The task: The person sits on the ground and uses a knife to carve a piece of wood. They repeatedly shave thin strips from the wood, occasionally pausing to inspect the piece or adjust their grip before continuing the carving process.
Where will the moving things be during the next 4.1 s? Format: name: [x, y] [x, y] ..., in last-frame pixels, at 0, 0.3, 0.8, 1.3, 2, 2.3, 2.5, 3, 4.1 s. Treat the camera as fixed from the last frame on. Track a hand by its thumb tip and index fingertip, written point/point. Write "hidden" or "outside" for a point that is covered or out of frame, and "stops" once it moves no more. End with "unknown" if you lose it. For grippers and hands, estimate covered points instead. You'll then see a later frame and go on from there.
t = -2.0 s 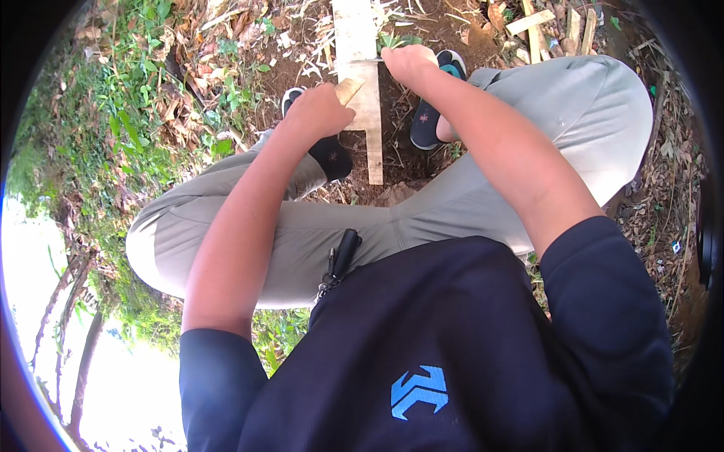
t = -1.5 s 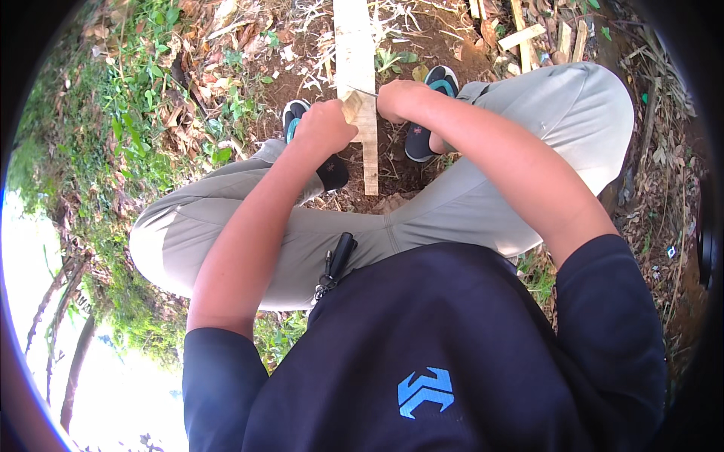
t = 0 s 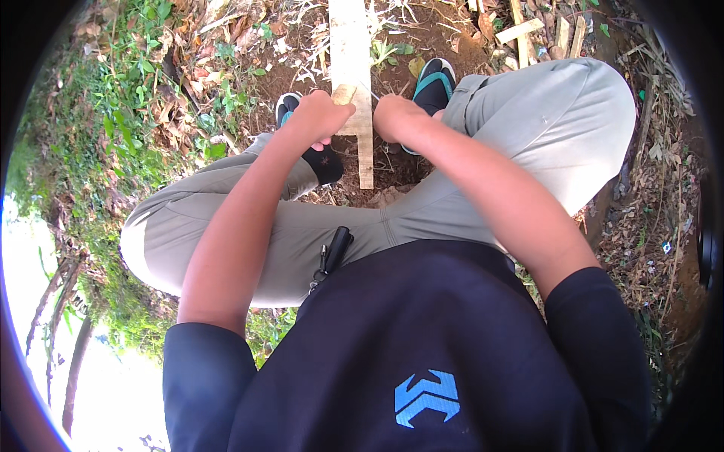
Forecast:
curved-blade knife: [376, 98] [368, 99] [363, 92] [363, 91] [363, 93] [359, 94] [357, 91] [361, 85] [359, 92]
left hand: [350, 107]/[330, 125] [342, 93]/[322, 111] [338, 93]/[330, 101] [339, 94]/[328, 105] [344, 94]/[324, 110] [337, 97]/[327, 106] [338, 95]/[328, 105] [348, 95]/[333, 106] [341, 89]/[332, 99]
right hand: [391, 125]/[389, 120] [383, 134]/[386, 124] [374, 122]/[377, 112] [384, 124]/[385, 127] [385, 126]/[389, 129] [369, 127]/[373, 116] [366, 125]/[371, 110] [376, 103]/[372, 99] [369, 124]/[373, 110]

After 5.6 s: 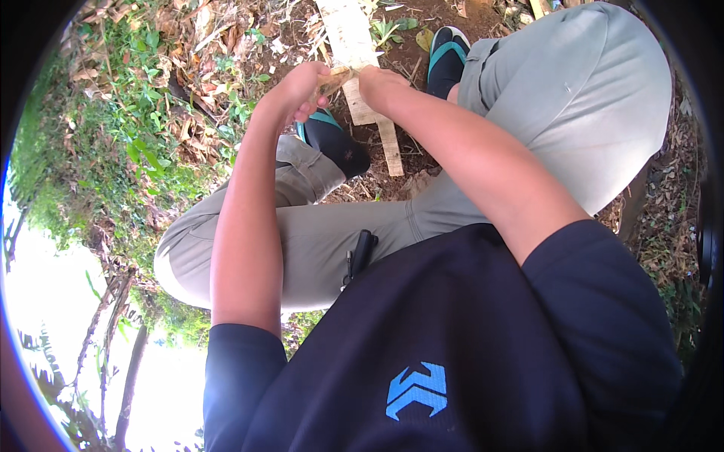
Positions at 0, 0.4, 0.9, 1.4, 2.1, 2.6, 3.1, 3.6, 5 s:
short pale wood piece: [333, 82] [335, 88] [331, 89] [327, 88] outside outside outside outside [125, 33]
curved-blade knife: [356, 71] [351, 73] [367, 75] [373, 44] hidden hidden hidden hidden [386, 21]
left hand: [323, 74]/[329, 84] [328, 79]/[333, 88] [333, 73]/[334, 84] [327, 82]/[331, 96] [240, 41]/[227, 9] [285, 30]/outside [279, 30]/outside [287, 27]/outside [148, 38]/[130, 45]
right hand: [374, 96]/[373, 87] [374, 89]/[371, 83] [395, 104]/[391, 97] [394, 42]/[391, 37] outside unknown

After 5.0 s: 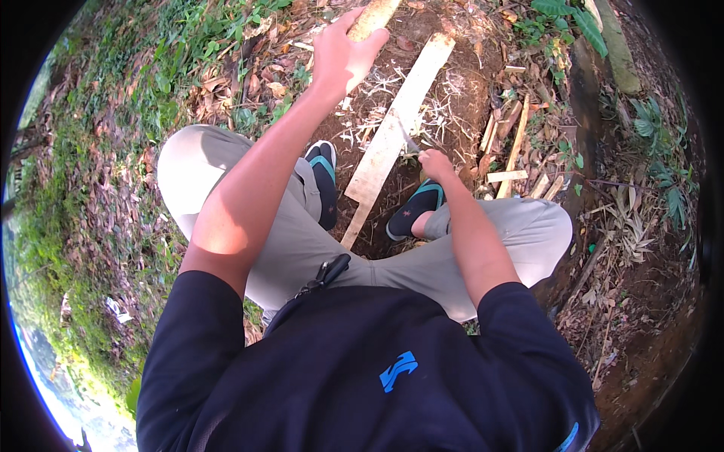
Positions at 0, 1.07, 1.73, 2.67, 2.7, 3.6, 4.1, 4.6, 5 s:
short pale wood piece: [378, 11] [375, 13] [441, 66] [382, 133] [373, 139] [363, 170] stops
curved-blade knife: [413, 147] [442, 150] [540, 87] [461, 103] [452, 108] [381, 181] [378, 182] stops
left hand: [384, 36]/[358, 13] [382, 30]/[366, 7] [415, 95]/[416, 60] [372, 159]/[359, 147] [366, 163]/[353, 153] [358, 170]/[354, 167] [356, 175]/[347, 162] [360, 175]/[347, 166] [362, 178]/[347, 169]
right hand: [421, 157]/[425, 157] [443, 157]/[448, 159] [520, 83]/[511, 86] [453, 118]/[467, 123] [447, 125]/[462, 131] [385, 205]/[383, 201] [386, 214]/[384, 209] [377, 215]/[381, 204] [377, 211]/[379, 203]

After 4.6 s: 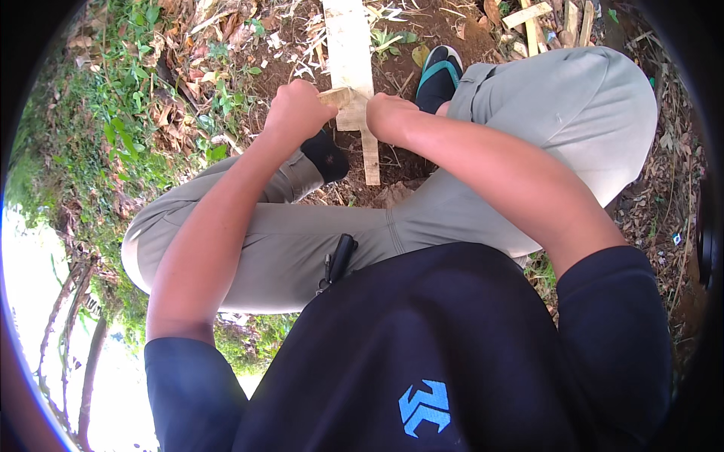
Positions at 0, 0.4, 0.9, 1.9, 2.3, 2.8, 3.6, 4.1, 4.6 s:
curved-blade knife: [363, 97] [364, 97] [367, 95] [363, 95] [372, 85] [365, 95] stops
left hand: [331, 110]/[313, 107] [334, 111]/[313, 111] [331, 117]/[321, 95] [336, 107]/[313, 103] [323, 110]/[314, 96] [318, 108]/[323, 92] [321, 108]/[309, 92] [323, 106]/[304, 96] [321, 112]/[312, 90]
right hand: [385, 135]/[386, 117] [385, 128]/[384, 115] [407, 114]/[405, 116] [388, 124]/[385, 114] [403, 104]/[397, 101] [416, 118]/[406, 114] [396, 115]/[390, 108] [388, 112]/[383, 102] [386, 99]/[386, 98]

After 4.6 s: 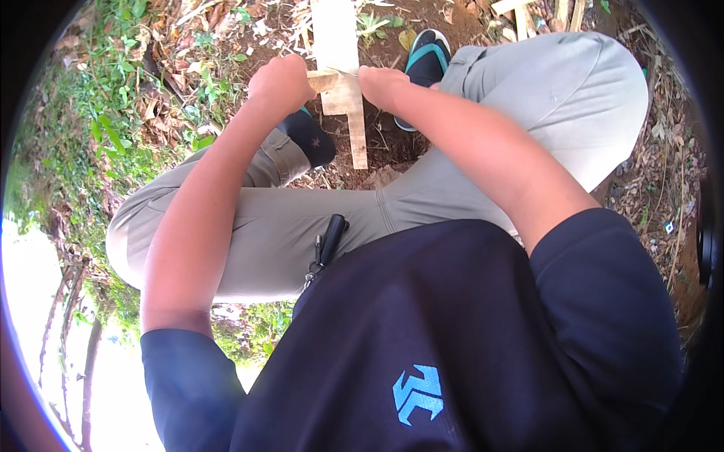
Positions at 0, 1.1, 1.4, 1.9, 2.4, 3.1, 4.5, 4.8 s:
short pale wood piece: [319, 81] [322, 79] [330, 81] [332, 76] [328, 81] [333, 75] [328, 90] [331, 89]
left hand: [307, 94]/[297, 72] [296, 86]/[314, 73] [302, 90]/[319, 75] [307, 86]/[318, 75] [304, 94]/[310, 86] [312, 84]/[310, 78] [305, 113]/[313, 102] [308, 110]/[315, 100]
right hand: [373, 80]/[373, 80] [396, 94]/[391, 94] [389, 99]/[393, 106] [380, 104]/[387, 110] [378, 102]/[373, 97] [380, 99]/[381, 108] [379, 114]/[376, 110] [370, 120]/[369, 113]

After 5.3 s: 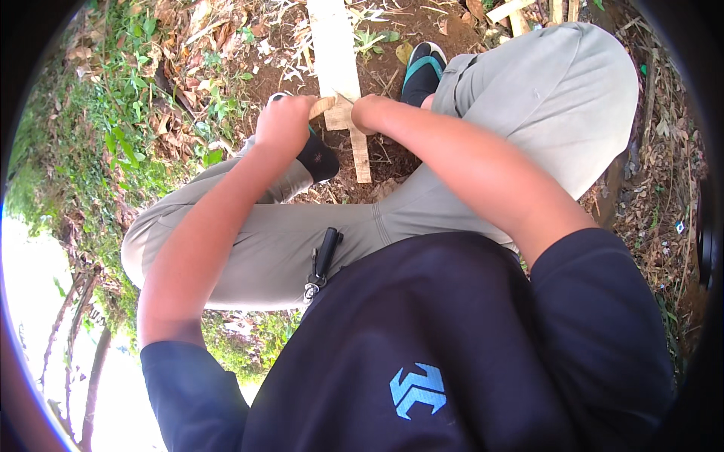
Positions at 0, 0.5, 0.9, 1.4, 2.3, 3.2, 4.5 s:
short pale wood piece: [320, 106] [320, 101] [303, 96] [179, 2] outside outside outside
curved-blade knife: [350, 101] [346, 102] [351, 88] [371, 77] hidden hidden outside
left hand: [296, 118]/[313, 104] [296, 108]/[319, 96] [292, 108]/[297, 89] [181, 20]/[168, 10] [186, 0]/outside [320, 23]/outside outside
right hand: [373, 128]/[371, 124] [375, 130]/[373, 128] [376, 94]/[374, 91] [388, 83]/[398, 72] outside outside outside

